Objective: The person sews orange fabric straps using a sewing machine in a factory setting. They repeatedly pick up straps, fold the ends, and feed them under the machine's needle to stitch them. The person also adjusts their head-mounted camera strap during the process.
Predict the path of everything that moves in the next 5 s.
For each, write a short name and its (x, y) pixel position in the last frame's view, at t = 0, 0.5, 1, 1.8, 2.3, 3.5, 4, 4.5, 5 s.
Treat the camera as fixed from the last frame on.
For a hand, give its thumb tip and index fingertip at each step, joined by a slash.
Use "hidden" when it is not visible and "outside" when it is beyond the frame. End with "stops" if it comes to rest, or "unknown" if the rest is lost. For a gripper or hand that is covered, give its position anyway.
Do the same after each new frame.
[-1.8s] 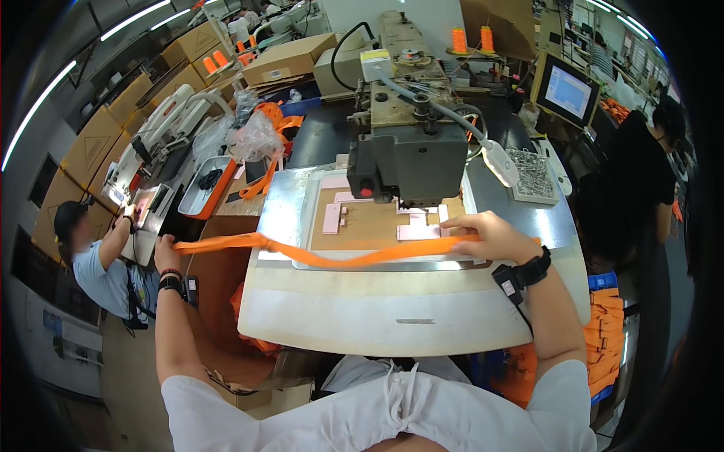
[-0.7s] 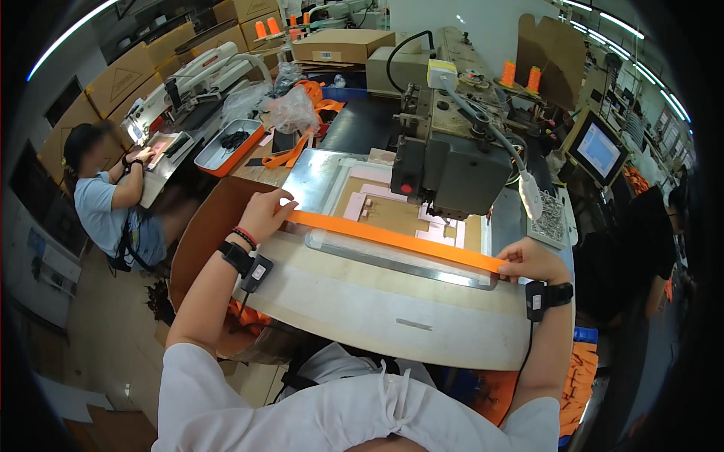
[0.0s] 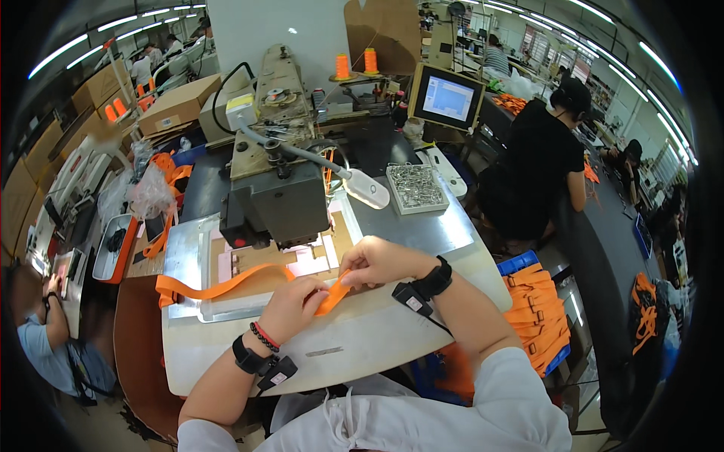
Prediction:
orange fabric strap: (251, 272) (267, 264) (261, 283) (248, 278) (244, 280) (256, 276) (284, 286) (273, 278) (266, 295)
metal snap hook: hidden (417, 195) (410, 192) (345, 270) (338, 284) (326, 279) (365, 244) (374, 247) (370, 257)
left hand: (324, 298)/(326, 283) (334, 342)/(352, 333) (334, 312)/(333, 311) (315, 290)/(321, 285) (321, 294)/(325, 295) (319, 301)/(321, 295) (244, 312)/(238, 305) (195, 304)/(194, 297) (239, 325)/(239, 292)
right hand: (346, 283)/(347, 283) (411, 198)/(415, 194) (414, 180)/(408, 183) (346, 267)/(344, 266) (335, 273)/(336, 276) (331, 281)/(335, 282) (357, 233)/(360, 245) (364, 231)/(364, 239) (355, 246)/(357, 252)

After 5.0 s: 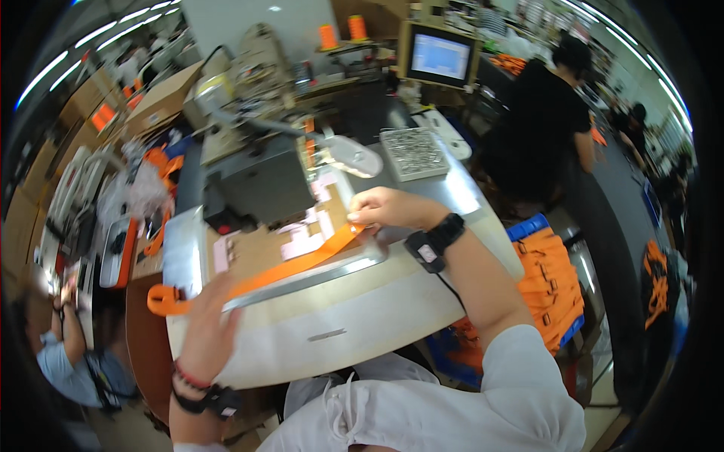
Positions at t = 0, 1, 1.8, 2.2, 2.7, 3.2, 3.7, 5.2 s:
orange fabric strap: (262, 279) (215, 319) (215, 331) (216, 334) (220, 336) (222, 339) (300, 306) (289, 278)
metal snap hook: (369, 229) (335, 249) hidden hidden hidden hidden hidden hidden
left hand: (236, 314)/(233, 280) (334, 257)/(330, 248) (321, 259)/(324, 262) (323, 260)/(325, 263) (320, 259)/(325, 254) (320, 261)/(320, 259) (297, 263)/(297, 265) (293, 262)/(299, 247)
right hand: (351, 218)/(355, 225) (334, 249)/(336, 247) (328, 248)/(325, 248) (324, 258)/(324, 255) (326, 249)/(326, 242) (324, 253)/(325, 250) (304, 260)/(309, 257) (304, 272)/(303, 268)

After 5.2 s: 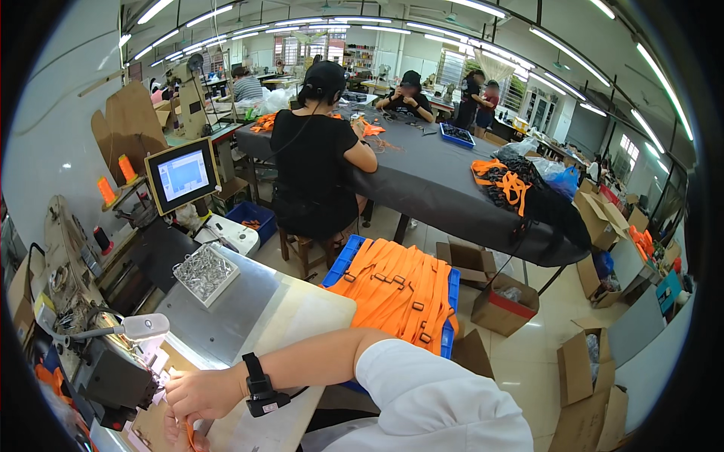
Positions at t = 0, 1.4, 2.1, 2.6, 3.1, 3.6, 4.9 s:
orange fabric strap: (191, 434) (173, 435) outside outside outside outside outside
metal snap hook: hidden hidden (204, 397) hidden hidden hidden (184, 373)
right hand: (195, 423)/(192, 421) (194, 383)/(196, 382) (199, 398)/(195, 386) (190, 392)/(187, 385) (198, 395)/(191, 388) (188, 385)/(181, 378) (191, 381)/(183, 372)

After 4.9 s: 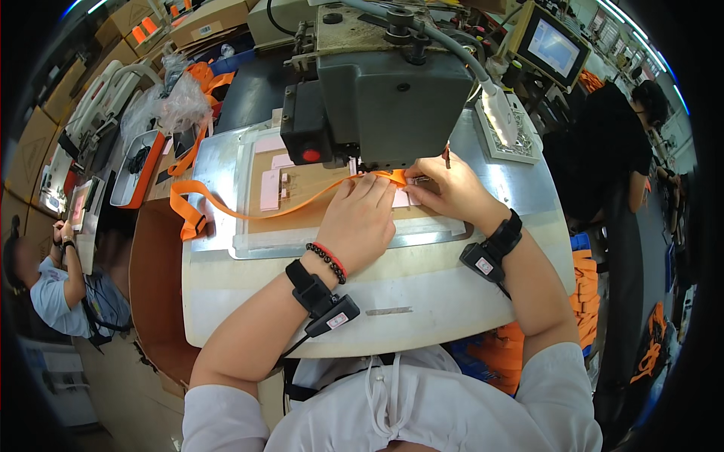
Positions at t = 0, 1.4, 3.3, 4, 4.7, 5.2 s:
left hand: (386, 217)/(390, 189) (386, 215)/(388, 188) (368, 213)/(385, 198) (367, 202)/(378, 188) (357, 200)/(375, 189) (359, 200)/(374, 191)
right hand: (412, 192)/(415, 179) (414, 195)/(403, 183) stops

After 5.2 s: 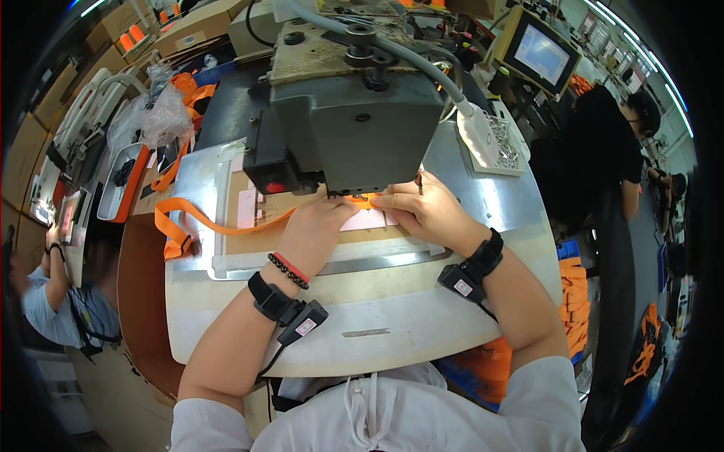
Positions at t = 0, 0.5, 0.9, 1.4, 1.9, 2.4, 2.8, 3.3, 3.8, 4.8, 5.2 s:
orange fabric strap: (238, 231) (236, 226) (238, 231) (233, 233) (204, 244) (176, 246) (171, 255) stops
metal snap hook: hidden hidden (389, 201) (384, 205) (337, 233) (193, 262) stops
left hand: (336, 219)/(351, 209) (341, 214)/(351, 204) (334, 217)/(353, 205) (327, 216)/(343, 209) (302, 224)/(316, 220) (172, 249)/(173, 232) (174, 299)/(171, 282) (243, 367)/(246, 367) (257, 364)/(250, 355) (243, 364)/(231, 350) outside
right hand: (391, 215)/(377, 203) (394, 208)/(378, 197) (394, 206)/(387, 195) (397, 208)/(387, 205) (400, 212)/(390, 205) (395, 208)/(387, 202) (406, 204)/(400, 201) (405, 201)/(399, 197) (411, 195)/(405, 192) (416, 198)/(408, 194) (416, 208)/(409, 203)

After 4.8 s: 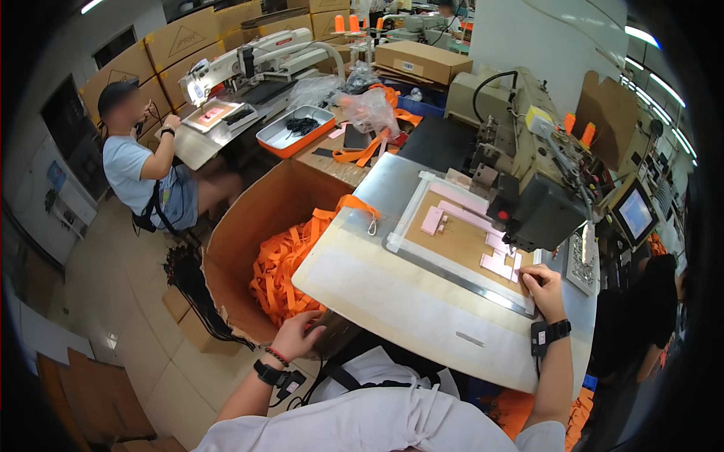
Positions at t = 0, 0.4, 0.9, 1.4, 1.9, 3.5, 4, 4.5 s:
orange fabric strap: hidden hidden hidden hidden (546, 424) hidden (568, 353) (544, 382)
left hand: (325, 328)/(320, 312) (303, 349)/(340, 353) outside (537, 382)/(517, 413) (503, 420)/(490, 431) (519, 331)/(517, 344) (529, 372)/(526, 373) (462, 348)/(468, 360)
right hand: (525, 278)/(522, 273) (523, 284)/(520, 279) (521, 285)/(517, 278) (588, 344)/(588, 334) (550, 425)/(556, 427) unknown

